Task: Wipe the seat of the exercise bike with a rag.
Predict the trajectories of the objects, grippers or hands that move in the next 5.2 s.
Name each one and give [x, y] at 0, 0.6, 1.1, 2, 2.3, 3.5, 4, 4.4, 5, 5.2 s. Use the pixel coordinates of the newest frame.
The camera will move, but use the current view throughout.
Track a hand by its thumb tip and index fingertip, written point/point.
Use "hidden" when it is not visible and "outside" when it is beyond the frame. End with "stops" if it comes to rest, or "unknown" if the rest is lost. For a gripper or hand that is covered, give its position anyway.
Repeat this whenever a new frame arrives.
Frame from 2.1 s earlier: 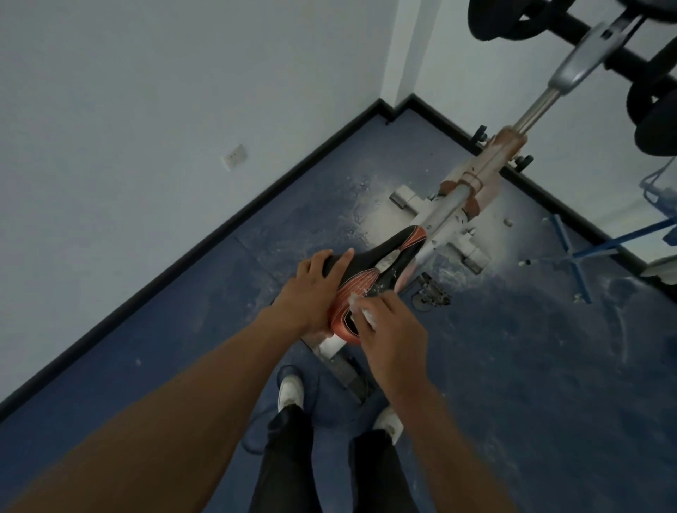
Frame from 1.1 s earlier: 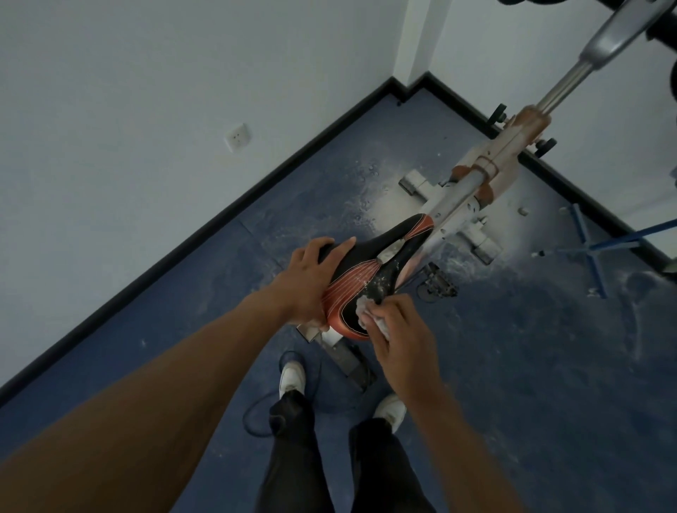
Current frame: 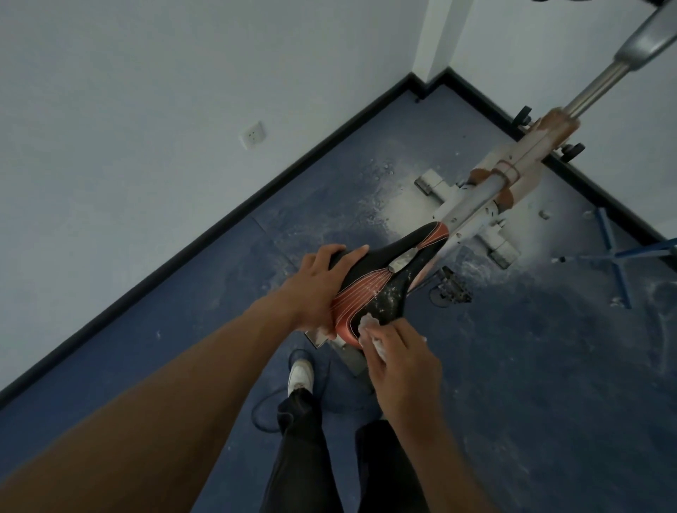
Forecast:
white rag: [372, 333] [389, 328] [376, 318] [383, 317] [390, 313] [424, 300] [411, 266] [398, 277] [405, 326] [397, 304]
right hand: [365, 334]/[371, 328] [388, 328]/[389, 320] [373, 321]/[373, 306] [380, 322]/[382, 313] [384, 312]/[393, 293] [424, 273]/[424, 275] [400, 255]/[405, 258] [388, 268]/[391, 270] [403, 298]/[406, 306] [387, 302]/[394, 302]

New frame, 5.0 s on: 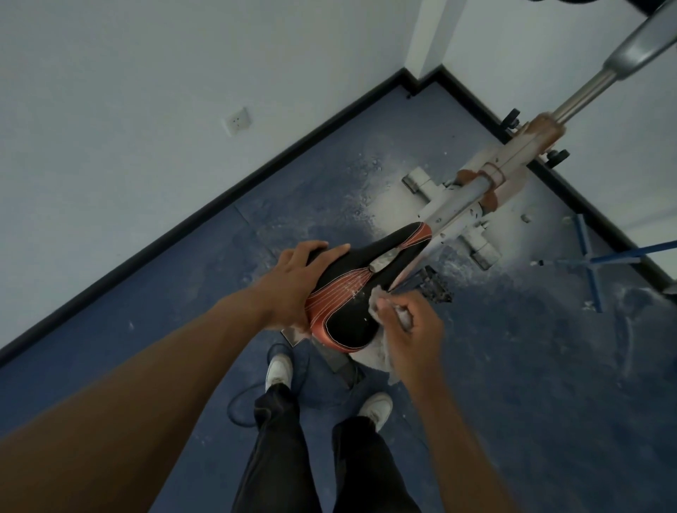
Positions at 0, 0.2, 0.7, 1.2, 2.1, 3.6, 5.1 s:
white rag: [383, 328] [376, 305] [387, 336] [352, 311] [357, 298] [375, 273] [347, 364]
right hand: [383, 300]/[385, 308] [366, 303]/[374, 303] [388, 316]/[392, 327] [348, 310]/[359, 310] [347, 298]/[351, 292] [368, 272]/[374, 274] [371, 341]/[367, 347]

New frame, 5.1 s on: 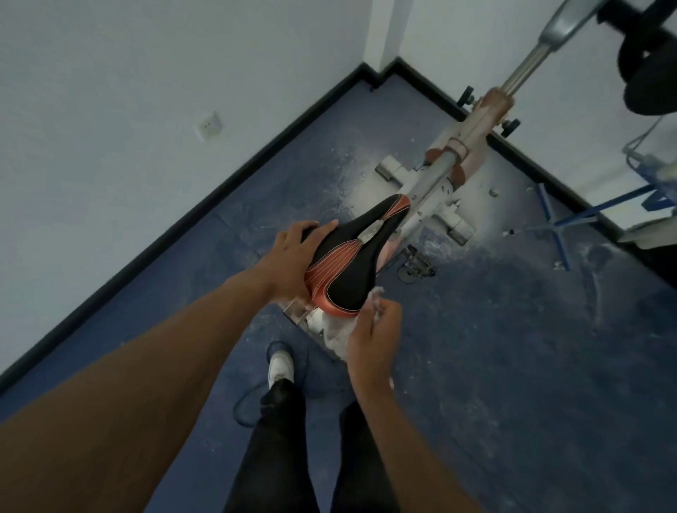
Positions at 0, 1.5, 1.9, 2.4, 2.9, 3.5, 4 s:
white rag: [349, 326] [312, 299] [465, 351] outside outside outside outside
left hand: [319, 309]/[333, 219] [303, 327]/[304, 298] [467, 306]/[475, 287] outside outside outside outside
right hand: [368, 303]/[365, 308] [322, 302]/[340, 288] [504, 338]/[512, 321] outside outside outside outside

